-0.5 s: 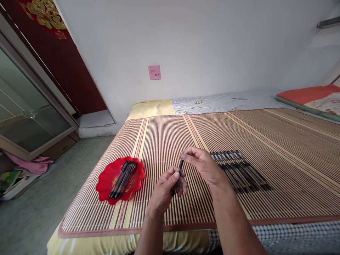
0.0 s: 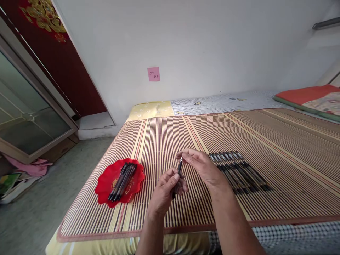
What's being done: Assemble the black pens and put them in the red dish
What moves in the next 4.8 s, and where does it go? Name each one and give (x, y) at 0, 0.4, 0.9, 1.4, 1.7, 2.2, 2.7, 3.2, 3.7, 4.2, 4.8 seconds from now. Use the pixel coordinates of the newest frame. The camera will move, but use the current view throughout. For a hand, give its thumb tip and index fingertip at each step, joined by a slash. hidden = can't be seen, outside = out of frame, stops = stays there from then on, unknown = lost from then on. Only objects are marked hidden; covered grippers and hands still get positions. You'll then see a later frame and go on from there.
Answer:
black pen: (177, 178) (180, 180) (179, 181) (178, 182) (181, 180) (175, 177) (170, 172) (169, 172) (174, 175) (177, 173) (169, 170)
black pen cap: hidden hidden hidden hidden hidden hidden hidden (201, 157) (187, 151) (184, 153) (174, 156)
left hand: (180, 173)/(180, 177) (182, 175)/(184, 180) (184, 178)/(178, 180) (186, 177)/(177, 179) (182, 178)/(187, 185) (180, 176)/(173, 178) (173, 169)/(169, 177) (172, 171)/(168, 175) (177, 174)/(173, 178) (180, 176)/(177, 179) (172, 172)/(169, 173)
right hand: (181, 155)/(178, 158) (179, 158)/(177, 159) (179, 156)/(176, 161) (178, 159)/(178, 163) (182, 157)/(180, 160) (176, 153)/(171, 157) (203, 161)/(203, 161) (206, 160)/(202, 159) (182, 155)/(182, 153) (184, 153)/(184, 151) (179, 155)/(177, 155)

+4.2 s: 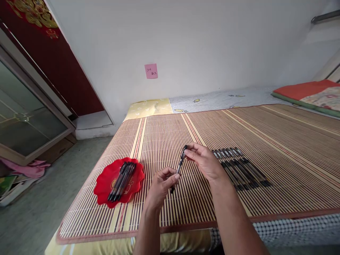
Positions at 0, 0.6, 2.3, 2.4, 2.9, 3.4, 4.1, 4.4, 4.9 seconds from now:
black pen: (177, 171) (169, 169) hidden hidden hidden hidden hidden hidden hidden
black pen cap: (184, 151) (174, 155) hidden hidden hidden hidden hidden hidden hidden
black pen barrel: hidden hidden hidden hidden (215, 175) (205, 180) (209, 179) (198, 174) (163, 175)
left hand: (181, 174)/(177, 178) (172, 170)/(169, 172) (153, 164)/(151, 165) (153, 164)/(151, 165) (153, 165)/(151, 166) (153, 165)/(151, 166) (159, 165)/(157, 168) (172, 167)/(172, 170) (169, 166)/(173, 166)
right hand: (184, 151)/(184, 149) (179, 153)/(177, 153) (221, 158)/(218, 161) (221, 158)/(219, 162) (216, 159)/(216, 164) (220, 165)/(216, 166) (205, 178)/(210, 176) (197, 174)/(200, 178) (212, 167)/(213, 168)

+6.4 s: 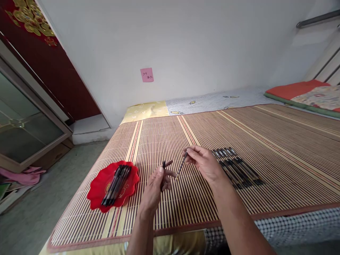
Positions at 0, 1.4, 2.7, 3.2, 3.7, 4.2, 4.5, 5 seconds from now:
black pen barrel: (163, 178) (169, 177) (171, 181) stops
pen refill with tip: (181, 165) (187, 154) (176, 163) hidden hidden hidden hidden hidden
left hand: (165, 167)/(173, 164) (174, 173)/(180, 170) (173, 173)/(182, 177) (174, 173)/(182, 177) (174, 173)/(182, 177) (175, 173)/(182, 177) (174, 173)/(181, 177) (177, 174)/(177, 178)
right hand: (186, 150)/(183, 150) (196, 142)/(192, 141) (178, 160)/(172, 159) (172, 163)/(174, 165) (173, 161)/(172, 164) (173, 162)/(173, 165) (172, 161)/(174, 165) (169, 162)/(173, 165)

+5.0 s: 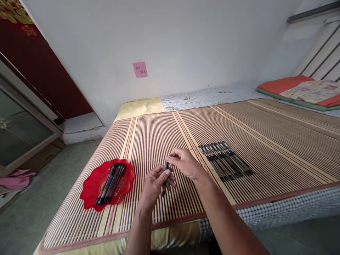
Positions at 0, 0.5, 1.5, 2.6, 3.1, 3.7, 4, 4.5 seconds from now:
black pen barrel: (165, 178) (168, 176) (163, 175) (167, 173) (167, 173) (164, 174) (140, 176) (110, 178)
black pen cap: hidden hidden (192, 152) (173, 154) (172, 155) (165, 157) (143, 162) (115, 168)
left hand: (172, 170)/(171, 173) (176, 168)/(171, 171) (166, 164)/(169, 167) (172, 168)/(171, 168) (171, 169)/(167, 163) (169, 170)/(164, 163) unknown
right hand: (163, 158)/(168, 161) (164, 155)/(169, 160) (194, 156)/(192, 155) (171, 156)/(172, 157) (168, 159)/(172, 160) (163, 165)/(168, 169) (164, 162)/(167, 165) (165, 162)/(168, 166)

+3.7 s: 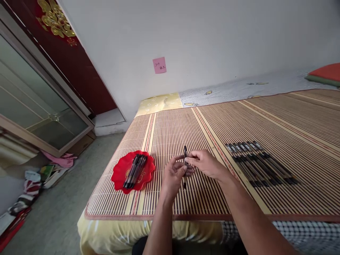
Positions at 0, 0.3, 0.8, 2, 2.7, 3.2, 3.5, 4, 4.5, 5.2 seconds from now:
black pen barrel: (185, 169) (160, 167) (133, 166) hidden hidden hidden hidden hidden hidden hidden
black pen cap: (185, 152) (163, 155) (137, 158) hidden hidden hidden hidden hidden hidden hidden
black pen barrel: hidden hidden hidden hidden (263, 168) (244, 174) (244, 174) (244, 174) (233, 172) (217, 168)
pen refill with tip: hidden hidden hidden hidden hidden hidden hidden (233, 161) (223, 163) (208, 166)
right hand: (184, 159)/(188, 164) (185, 156)/(187, 160) (186, 157)/(188, 160) (191, 163)/(197, 169) (238, 158)/(244, 166) (241, 158)/(244, 166) (241, 163)/(243, 168) (239, 167)/(240, 170) unknown

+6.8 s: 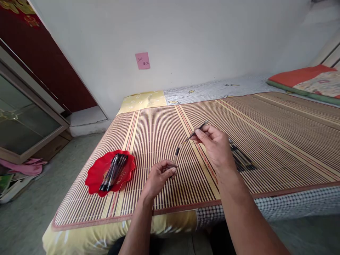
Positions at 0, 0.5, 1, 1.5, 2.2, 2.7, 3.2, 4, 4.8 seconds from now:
pen refill with tip: (194, 134) (195, 134) (194, 135) (181, 145) hidden hidden hidden hidden hidden
right hand: (194, 129)/(194, 132) (194, 130)/(194, 132) (194, 132)/(193, 133) (183, 145)/(181, 147) (183, 146)/(182, 147) (183, 146)/(182, 148) (182, 146)/(183, 149) (181, 147)/(184, 150) (181, 146)/(182, 148)

